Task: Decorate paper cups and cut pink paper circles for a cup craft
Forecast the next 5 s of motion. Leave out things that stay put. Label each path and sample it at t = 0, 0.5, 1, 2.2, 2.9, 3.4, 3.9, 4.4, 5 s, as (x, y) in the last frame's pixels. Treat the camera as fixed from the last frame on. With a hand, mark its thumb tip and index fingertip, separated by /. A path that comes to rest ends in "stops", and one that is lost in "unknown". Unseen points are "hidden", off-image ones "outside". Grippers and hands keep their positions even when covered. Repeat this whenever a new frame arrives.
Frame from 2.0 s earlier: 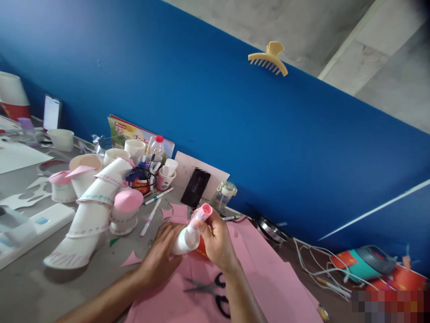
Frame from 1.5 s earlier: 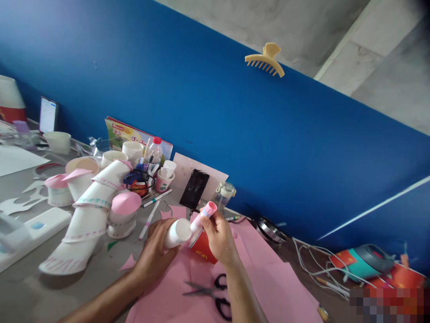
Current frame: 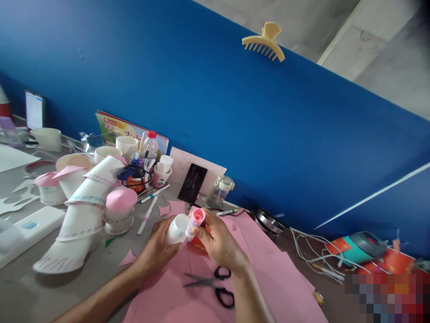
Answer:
white paper cup: (177, 230) (179, 232) (179, 237) (179, 239) (180, 233) (181, 234) (179, 233) (180, 236) (182, 239)
pink and white glue stick: (195, 223) (208, 209) (192, 221) (189, 230) (211, 207) (210, 210) (203, 212) (198, 218) (200, 216)
left hand: (178, 240)/(179, 217) (176, 243)/(181, 221) (177, 244)/(185, 226) (179, 249)/(186, 230) (179, 244)/(183, 222) (179, 244)/(182, 221) (178, 243)/(181, 221) (177, 245)/(186, 225) (180, 246)/(187, 227)
right hand: (193, 224)/(190, 226) (209, 209)/(204, 203) (188, 225)/(184, 223) (183, 237)/(179, 229) (213, 202)/(208, 202) (213, 197)/(208, 204) (205, 201)/(206, 214) (197, 206)/(201, 217) (198, 205)/(202, 214)

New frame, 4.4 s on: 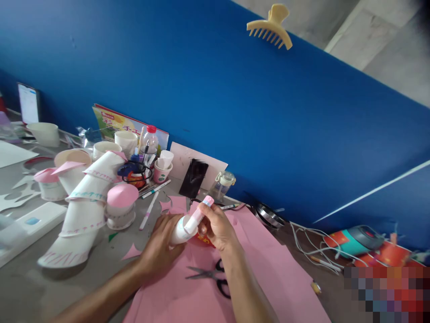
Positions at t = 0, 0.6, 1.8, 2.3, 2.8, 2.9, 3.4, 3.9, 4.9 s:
pink and white glue stick: (200, 214) (202, 212) (207, 209) (210, 208) (206, 208) (210, 206) (201, 213) (205, 209) (204, 206)
left hand: (180, 240)/(188, 220) (182, 240)/(189, 223) (175, 235)/(182, 219) (177, 232)/(179, 215) (175, 233)/(180, 217) (175, 232)/(180, 217) (176, 234)/(183, 219) (175, 237)/(187, 221) (176, 234)/(181, 217)
right hand: (199, 202)/(203, 213) (200, 201)/(204, 210) (205, 199)/(207, 211) (211, 199)/(211, 206) (205, 198)/(209, 208) (208, 198)/(212, 206) (193, 214)/(200, 214) (198, 208)/(204, 208) (201, 204)/(203, 204)

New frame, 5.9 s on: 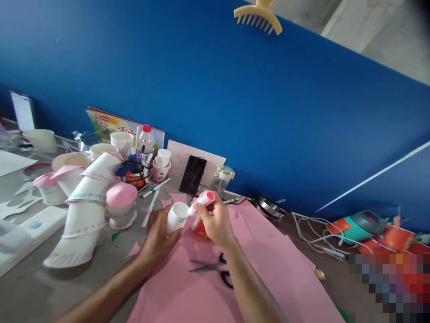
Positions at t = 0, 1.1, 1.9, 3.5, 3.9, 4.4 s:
white paper cup: (177, 218) (175, 216) (178, 219) (175, 216) (168, 209) (167, 209)
pink and white glue stick: (202, 203) (209, 209) (202, 261) (158, 270) (153, 273) (184, 248)
left hand: (179, 226)/(175, 209) (176, 224)/(171, 205) (178, 228)/(177, 208) (177, 224)/(171, 204) (171, 216)/(164, 200) unknown
right hand: (197, 202)/(199, 201) (209, 196)/(212, 186) (195, 240)/(184, 241) (175, 275)/(168, 260) (175, 268)/(168, 263) (184, 260)/(178, 261)

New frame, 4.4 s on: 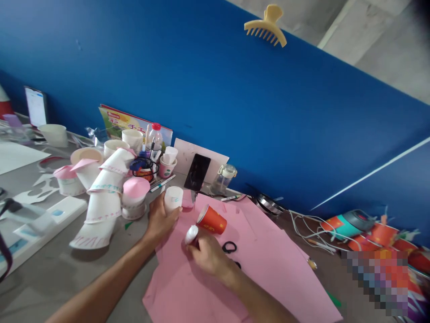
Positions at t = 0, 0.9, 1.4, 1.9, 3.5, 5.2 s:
white paper cup: (174, 202) (172, 201) (178, 208) (179, 212) stops
pink paper cone: hidden hidden (194, 201) (187, 203) (186, 204) (183, 200)
right hand: (191, 248)/(186, 248) (192, 209)/(188, 211) (203, 192)/(202, 191) (196, 197)/(195, 194) (181, 207)/(177, 195) (181, 217)/(188, 185)

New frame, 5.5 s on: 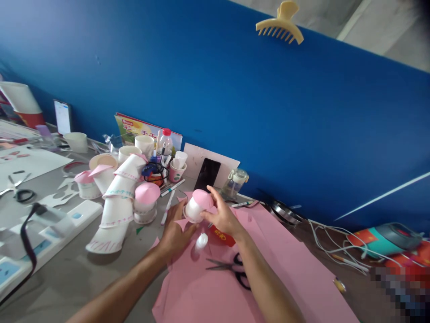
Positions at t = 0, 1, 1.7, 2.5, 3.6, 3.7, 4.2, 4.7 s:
white paper cup: (193, 211) (178, 187) (144, 192) stops
pink paper cone: (203, 199) (185, 174) (149, 176) stops
red paper cup: (222, 235) (222, 235) (222, 235) (222, 235) (221, 220) (220, 221) (213, 222) (206, 221)
left hand: (193, 222)/(187, 200) (189, 219)/(194, 222) (191, 220)/(196, 222) (188, 217)/(193, 218) (192, 219)/(194, 207) (193, 219)/(194, 206) (196, 228)/(202, 213) (194, 223)/(194, 218)
right hand: (200, 213)/(206, 185) (182, 188)/(185, 167) (149, 194)/(153, 160) (228, 209)/(219, 213) (220, 230)/(219, 208) (218, 230)/(218, 209) (216, 231)/(208, 215) (217, 233)/(219, 209)

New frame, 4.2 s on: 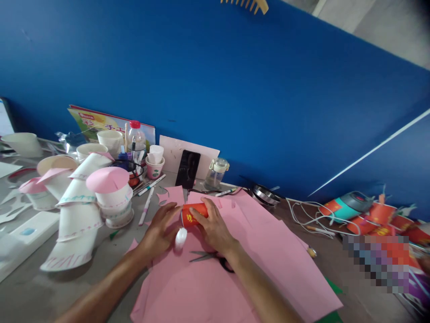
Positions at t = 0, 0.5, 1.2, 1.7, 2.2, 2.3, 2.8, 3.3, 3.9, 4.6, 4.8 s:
red paper cup: (194, 215) (187, 215) (176, 209) (166, 201) stops
black-handled scissors: (213, 256) (213, 256) (213, 256) (213, 256) (213, 256) (213, 256) (217, 254) (221, 219) (183, 196) hidden hidden
left hand: (177, 224)/(182, 208) (175, 220)/(176, 215) (175, 216)/(173, 203) (169, 208)/(162, 200) unknown
right hand: (199, 223)/(189, 209) (200, 226)/(200, 202) (208, 217)/(201, 210) (204, 229)/(200, 216) (212, 223)/(206, 215) (217, 228)/(211, 216) (226, 250)/(219, 244) (231, 223)/(232, 224) (187, 198)/(189, 200) (220, 245)/(216, 225) (190, 255)/(191, 230)

